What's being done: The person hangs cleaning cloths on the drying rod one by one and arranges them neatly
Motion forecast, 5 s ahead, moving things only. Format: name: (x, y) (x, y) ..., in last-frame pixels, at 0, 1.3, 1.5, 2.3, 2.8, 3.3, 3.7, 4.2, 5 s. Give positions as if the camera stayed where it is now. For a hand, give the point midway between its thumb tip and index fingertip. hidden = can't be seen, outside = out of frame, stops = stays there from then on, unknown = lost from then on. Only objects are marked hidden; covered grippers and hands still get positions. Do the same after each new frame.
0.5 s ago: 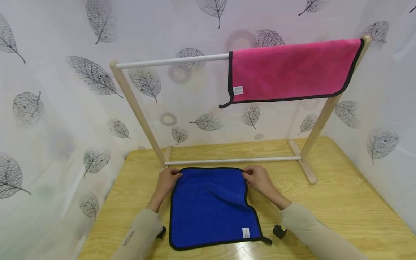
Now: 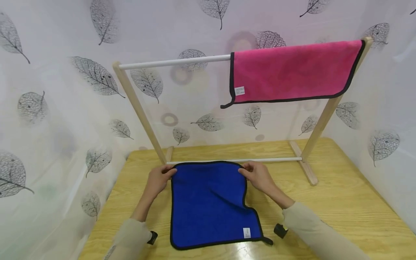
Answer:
blue cleaning cloth with black trim: (211, 204) (205, 189) (203, 183) (194, 166) (188, 156) (183, 143) (182, 133) (179, 110) (177, 101)
left hand: (175, 169) (160, 157) (157, 155) (141, 142) (131, 132) (123, 115) (123, 103) (115, 76) (113, 62)
right hand: (239, 170) (238, 155) (238, 152) (231, 139) (226, 127) (226, 111) (227, 99) (228, 72) (225, 58)

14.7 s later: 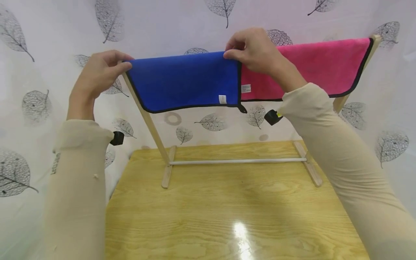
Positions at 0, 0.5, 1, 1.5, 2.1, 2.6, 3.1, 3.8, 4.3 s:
left hand: (131, 62) (129, 56) (129, 59) (127, 57) (127, 57) (126, 57) (119, 51) (139, 88) (151, 116)
right hand: (225, 54) (224, 48) (224, 52) (226, 55) (230, 51) (232, 52) (243, 38) (270, 79) (281, 111)

